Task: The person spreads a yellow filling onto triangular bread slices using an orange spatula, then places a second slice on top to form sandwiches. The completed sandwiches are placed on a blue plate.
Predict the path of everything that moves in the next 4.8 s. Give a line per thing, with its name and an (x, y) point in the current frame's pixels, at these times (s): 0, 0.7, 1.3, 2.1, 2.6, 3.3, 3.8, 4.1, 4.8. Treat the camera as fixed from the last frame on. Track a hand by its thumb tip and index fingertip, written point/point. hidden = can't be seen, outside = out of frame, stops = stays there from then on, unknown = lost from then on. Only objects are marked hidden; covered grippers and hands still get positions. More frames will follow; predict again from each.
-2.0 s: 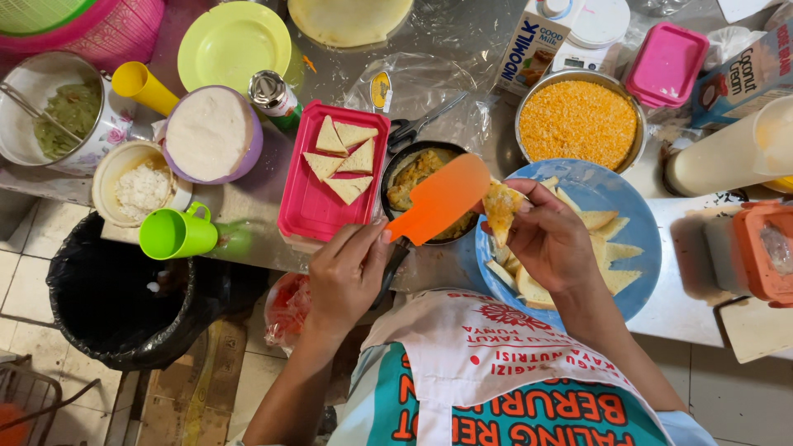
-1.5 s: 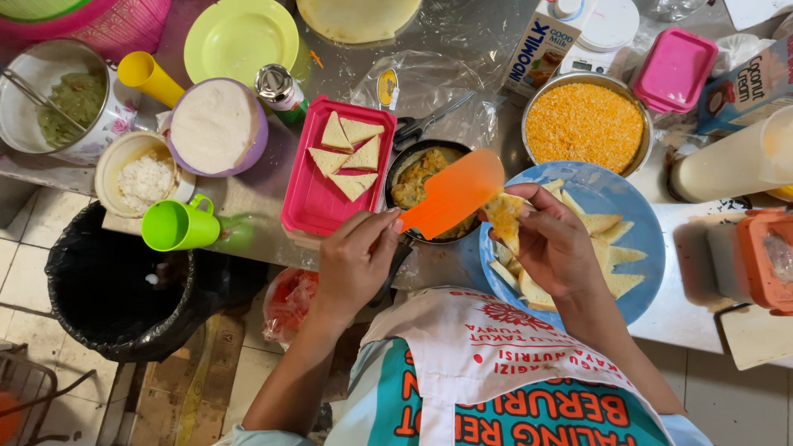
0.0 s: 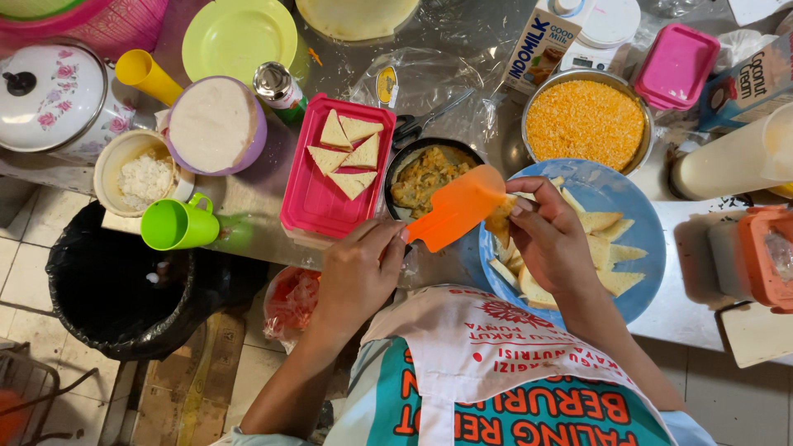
orange spatula: (451, 213) (462, 203) (471, 216) (457, 214) (441, 207) (443, 209) (463, 245) (467, 251) (464, 241)
bread triangle with yellow filling: (502, 218) (508, 217) (517, 213) (517, 201) (491, 218) (501, 204) (504, 182) (508, 186) (529, 187)
left hand: (402, 235)/(407, 228) (409, 227)/(415, 221) (422, 233)/(424, 223) (406, 235)/(411, 227) (401, 229)/(405, 222) (396, 232)/(400, 228) (415, 259)/(422, 253) (416, 265)/(422, 261) (418, 259)/(423, 251)
right hand: (516, 212)/(509, 189) (524, 207)/(510, 184) (528, 207)/(509, 173) (537, 203)/(523, 174) (509, 213)/(488, 189) (515, 203)/(503, 172) (523, 197)/(512, 164) (527, 194)/(518, 162) (542, 197)/(530, 162)

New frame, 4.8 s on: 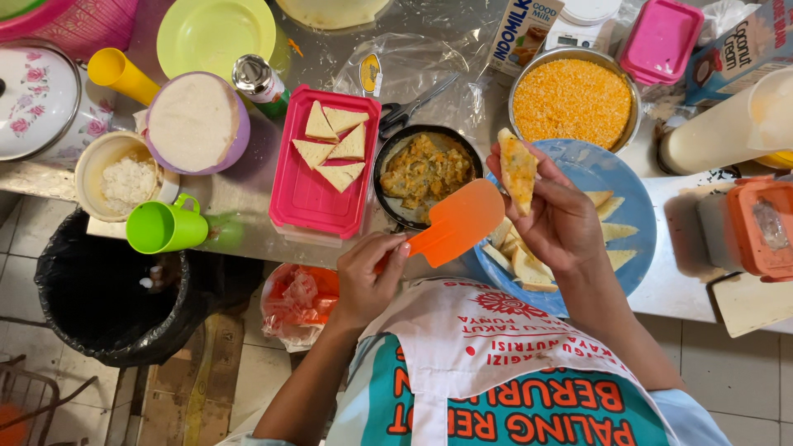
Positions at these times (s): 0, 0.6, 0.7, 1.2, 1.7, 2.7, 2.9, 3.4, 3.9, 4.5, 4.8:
orange spatula: (454, 227) (424, 190) (410, 179) (417, 184) stops
bread triangle with yellow filling: (517, 168) (545, 160) (578, 156) (497, 236) (473, 241) (440, 203) (443, 202) (450, 204) (477, 214) (476, 212) (455, 201)
plain bread triangle: hidden hidden hidden (588, 193) (588, 193) (553, 183) (554, 189) (600, 193) (488, 225) (503, 221) (620, 221)
left hand: (408, 247)/(414, 239) (394, 219)/(396, 214) (388, 203)/(388, 198) (451, 206)/(466, 196) (449, 212)/(475, 222) (413, 186)/(437, 188) (414, 189)/(438, 186) (422, 190)/(447, 185) (453, 201)/(481, 197) (452, 197)/(480, 196) (429, 187)/(453, 182)
right hand: (530, 178)/(517, 143) (565, 169)/(558, 136) (597, 163)/(594, 130) (520, 230)/(512, 211) (503, 223)/(497, 211) (555, 188)/(566, 171) (563, 197)/(565, 169) (622, 200)/(638, 182) (503, 228)/(512, 211) (523, 214)/(529, 201) (627, 206)/(630, 198)

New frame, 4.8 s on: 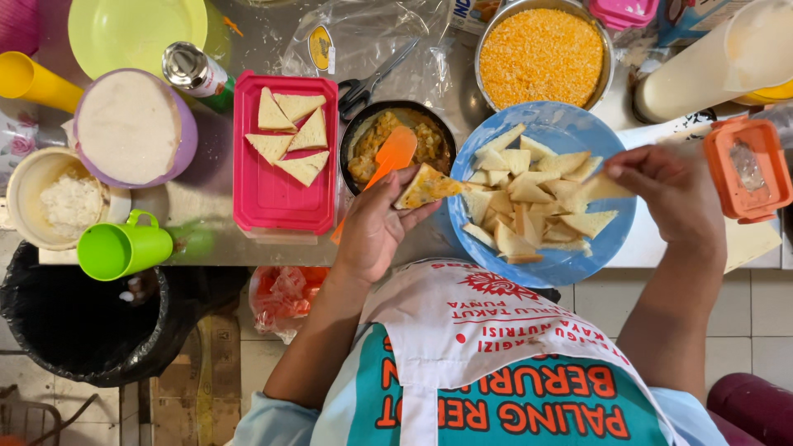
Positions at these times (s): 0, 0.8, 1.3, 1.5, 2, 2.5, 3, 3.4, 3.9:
bread triangle with yellow filling: (426, 187) (413, 193) (420, 195) (415, 197) (423, 194) (422, 192) (422, 191) (421, 198) (435, 202)
plain bread triangle: hidden hidden hidden (554, 132) (494, 181) (438, 212) (430, 207) (435, 211) (438, 230)
left hand: (395, 177)/(422, 165) (374, 180)/(404, 171) (383, 183)/(412, 176) (378, 187)/(405, 176) (396, 187)/(413, 169) (395, 188)/(418, 170) (401, 191)/(419, 173) (445, 227)/(424, 171) (395, 193)/(431, 179)
right hand: (607, 168)/(609, 159) (525, 160)/(534, 142) (523, 151)/(532, 143) (565, 129)/(573, 118) (522, 189)/(531, 183) (465, 215)/(472, 201) (455, 206)/(459, 194) (456, 206)/(465, 201) (463, 227)/(472, 218)

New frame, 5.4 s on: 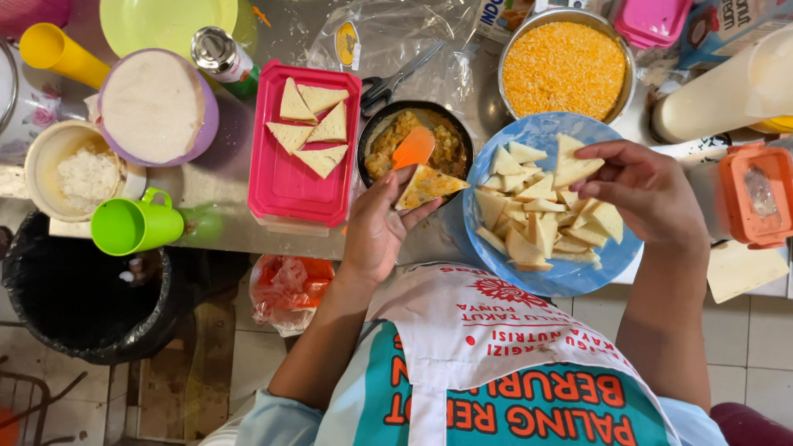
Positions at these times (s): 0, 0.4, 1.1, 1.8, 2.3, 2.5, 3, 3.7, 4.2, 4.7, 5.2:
bread triangle with yellow filling: (428, 187) (437, 186) (440, 191) (442, 202) (459, 195) (451, 196) (458, 202) (463, 211) (452, 213) (450, 200) (444, 197)
plain bread triangle: (574, 162) (512, 185) (452, 206) (456, 208) (452, 211) (451, 209) (458, 197) (467, 222) (451, 208) (450, 195) (449, 200)
left hand: (393, 179)/(415, 165) (407, 180)/(426, 165) (418, 179)/(441, 165) (463, 223)/(451, 176) (437, 222)/(429, 174) (443, 224)/(431, 177) (442, 210)/(436, 179) (454, 236)/(443, 185) (455, 212)/(448, 190) (447, 205)/(441, 177) (453, 215)/(444, 175)
right hand: (588, 186)/(580, 158) (530, 195)/(532, 177) (466, 206)/(470, 183) (463, 210)/(472, 178) (469, 232)/(502, 214) (476, 219)/(504, 208) (467, 214)/(468, 182) (472, 238)/(484, 185) (466, 219)/(472, 184) (460, 203)/(459, 182) (456, 215)/(459, 186)

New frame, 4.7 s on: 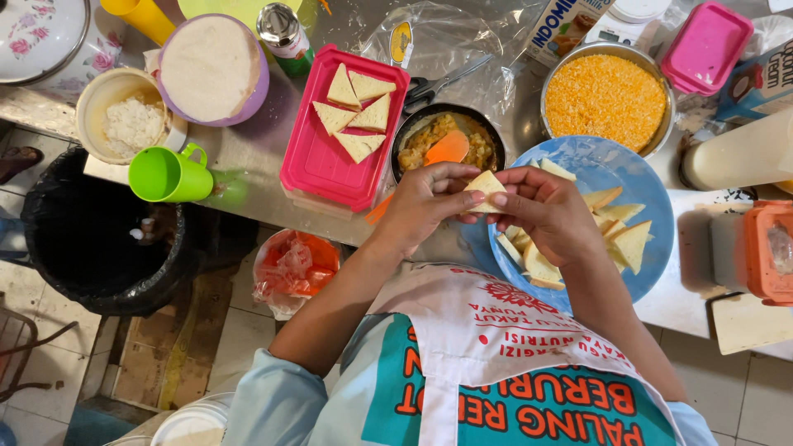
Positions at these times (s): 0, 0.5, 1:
left hand: (484, 197)/(479, 172) (490, 205)/(486, 167) (464, 169)/(463, 144)

